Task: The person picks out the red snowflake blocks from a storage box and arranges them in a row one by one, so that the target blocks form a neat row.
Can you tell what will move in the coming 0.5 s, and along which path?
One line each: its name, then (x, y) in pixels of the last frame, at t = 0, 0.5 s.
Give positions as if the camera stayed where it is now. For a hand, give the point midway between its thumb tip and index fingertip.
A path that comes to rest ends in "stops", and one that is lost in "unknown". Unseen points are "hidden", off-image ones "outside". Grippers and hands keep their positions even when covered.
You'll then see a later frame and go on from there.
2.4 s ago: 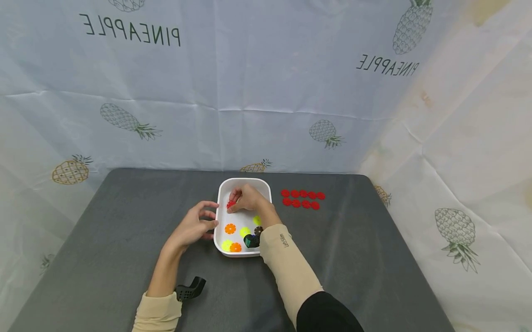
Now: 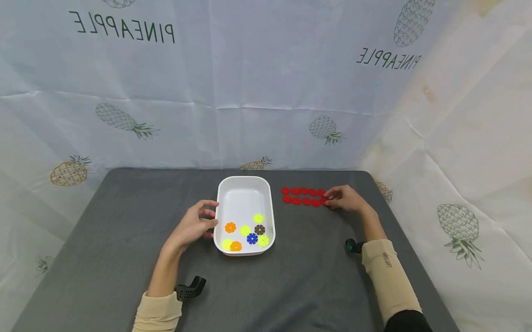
left hand: (216, 214) (205, 195)
right hand: (327, 202) (329, 183)

